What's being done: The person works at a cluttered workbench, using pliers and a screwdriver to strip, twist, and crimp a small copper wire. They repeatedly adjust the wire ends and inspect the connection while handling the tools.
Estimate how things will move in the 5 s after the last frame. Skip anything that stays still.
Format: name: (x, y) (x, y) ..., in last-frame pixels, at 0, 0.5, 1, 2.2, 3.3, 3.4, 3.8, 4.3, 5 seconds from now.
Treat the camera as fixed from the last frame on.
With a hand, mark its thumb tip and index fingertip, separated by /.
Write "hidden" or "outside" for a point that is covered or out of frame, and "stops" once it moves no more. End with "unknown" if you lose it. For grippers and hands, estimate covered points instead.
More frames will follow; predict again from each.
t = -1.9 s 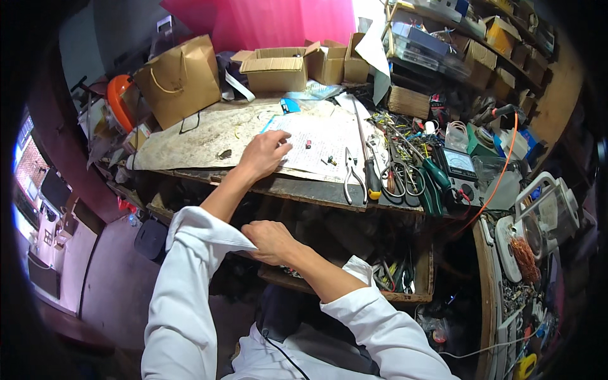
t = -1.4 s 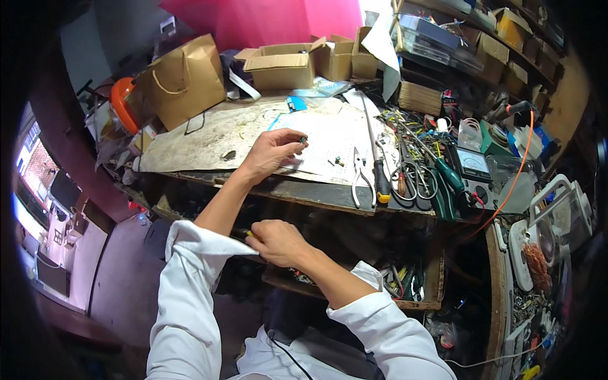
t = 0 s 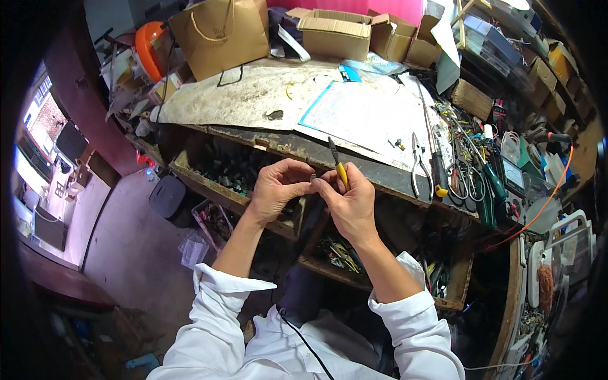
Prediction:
yellow-handled pliers: (339, 167) (337, 166) (306, 192) (336, 167) (342, 165) stops
small copper wire coil piece: (313, 178) (300, 167) (294, 164) (306, 179) stops
left hand: (312, 186)/(310, 170) (291, 168)/(302, 162) (282, 160)/(296, 166) (300, 166)/(308, 180) (308, 184)/(310, 177) (308, 181)/(308, 175) stops
right hand: (319, 180)/(331, 185) (313, 186)/(321, 184) (288, 214)/(295, 209) (311, 183)/(318, 180) (313, 180)/(323, 177) stops

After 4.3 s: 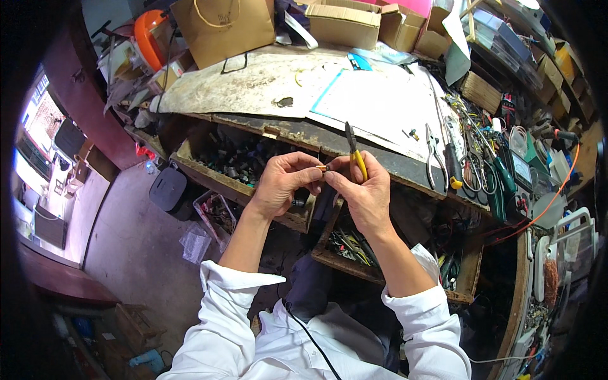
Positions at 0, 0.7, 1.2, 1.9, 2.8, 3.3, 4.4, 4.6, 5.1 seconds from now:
yellow-handled pliers: (356, 154) (356, 153) (354, 155) (354, 155) (357, 154) (355, 153) (395, 144) (399, 149) (399, 149)
left hand: (318, 171)/(320, 166) (316, 171)/(318, 166) (313, 168)/(317, 165) (319, 175)/(321, 174) (328, 181)/(326, 179) (323, 174)/(322, 168) (326, 166)/(328, 161) stops
right hand: (328, 173)/(337, 169) (328, 173)/(336, 167) (326, 172)/(336, 168) (329, 168)/(338, 171) (334, 172)/(339, 168) (341, 162)/(348, 174) (398, 144)/(408, 148) (424, 147)/(435, 152) (504, 162)/(508, 169)

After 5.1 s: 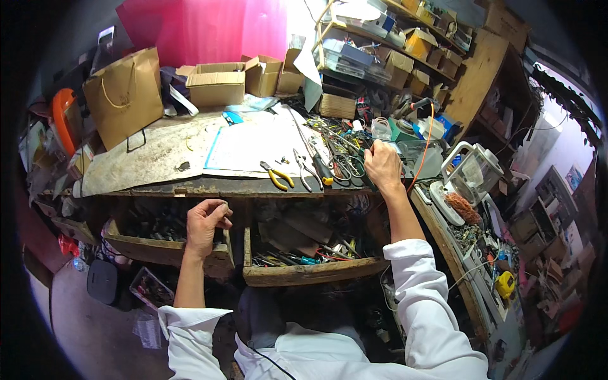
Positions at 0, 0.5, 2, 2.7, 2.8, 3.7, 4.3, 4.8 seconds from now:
small copper wire coil piece: (226, 204) (227, 198) (225, 203) (225, 203) (224, 204) (220, 200) (226, 190) (246, 170)
long green-handled screwdriver: (367, 148) (372, 145) (274, 250) (273, 251) (272, 252) (267, 250) (277, 246) (289, 220)
left hand: (224, 206)/(227, 204) (226, 203)/(229, 197) (226, 208)/(226, 201) (225, 210)/(224, 200) (224, 210)/(225, 201) (220, 208)/(219, 198) (226, 197)/(223, 188) (248, 177)/(245, 172)
right hand: (367, 150)/(374, 153) (376, 149)/(385, 151) (309, 279)/(300, 266) (301, 281)/(295, 264) (302, 282)/(296, 265) (294, 284)/(289, 266) (300, 277)/(298, 258) (306, 247)/(303, 231)

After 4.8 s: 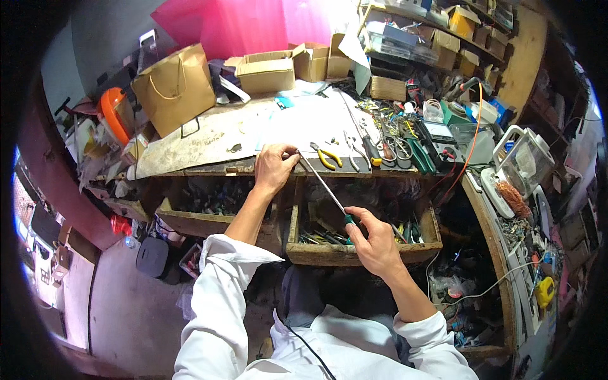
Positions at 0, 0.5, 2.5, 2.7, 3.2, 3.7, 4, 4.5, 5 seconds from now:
left hand: (298, 158)/(295, 153) (296, 158)/(294, 150) (294, 158)/(291, 151) (295, 157)/(291, 150) (295, 157)/(293, 151) (294, 157)/(293, 150) (293, 157)/(291, 152) (296, 157)/(293, 150) (288, 148)/(285, 142)

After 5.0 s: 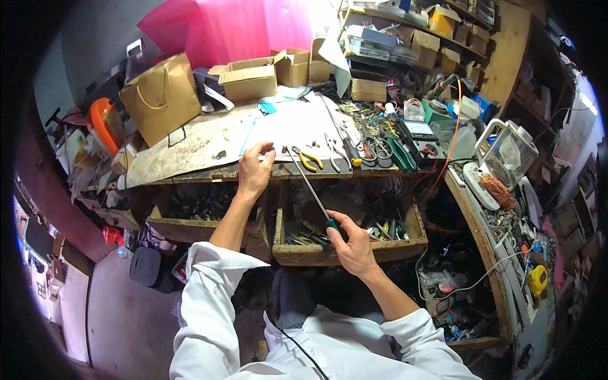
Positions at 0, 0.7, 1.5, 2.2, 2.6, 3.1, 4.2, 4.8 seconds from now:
yellow-handled pliers: (306, 158) (306, 158) (306, 157) (308, 149) (301, 156) (294, 160) (309, 157) (333, 187)
small copper wire coil piece: (285, 149) (289, 138) (275, 150) (275, 158) (273, 159) (275, 160) (293, 150) (316, 173)
long green-handled screwdriver: (316, 199) (309, 192) (271, 206) (270, 213) (270, 213) (271, 212) (260, 165) (267, 145)
left hand: (273, 152)/(270, 146) (318, 189)/(326, 193) (275, 207)/(286, 210) (269, 213)/(287, 214) (267, 212)/(286, 213) (269, 213)/(288, 212) (261, 176)/(261, 173) (284, 145)/(284, 146)
right hand: (330, 229)/(330, 212) (324, 215)/(315, 213) (306, 158)/(319, 153) (307, 146)/(317, 150) (301, 161)/(308, 161) (291, 165)/(302, 168) (309, 163)/(318, 166) (332, 198)/(340, 202)

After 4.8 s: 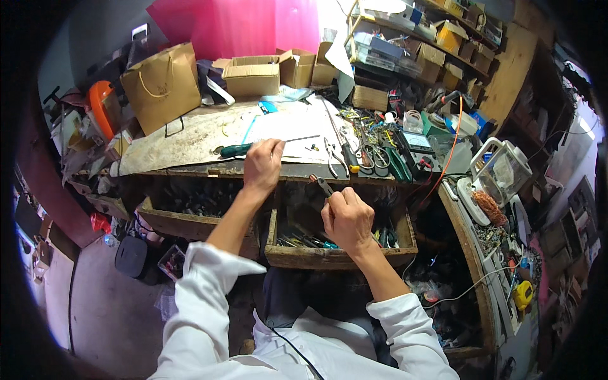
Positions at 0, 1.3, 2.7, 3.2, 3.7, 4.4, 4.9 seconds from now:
yellow-handled pliers: (329, 193) (317, 247) (313, 257) stops
small copper wire coil piece: (313, 178) (299, 234) (296, 239) (294, 239) (290, 241) (294, 248) (298, 248)
left hand: (282, 147)/(282, 147) (299, 243)/(298, 231) (295, 246)/(295, 238) (298, 246)/(294, 238) (283, 235)/(293, 244) (291, 243)/(298, 251) (294, 244)/(301, 255)
right hand: (327, 203)/(335, 207) (314, 256)/(323, 257) (312, 263)/(322, 267) (313, 262)/(322, 265) (309, 263)/(319, 264) (309, 268)/(318, 268) (318, 265)/(322, 267)

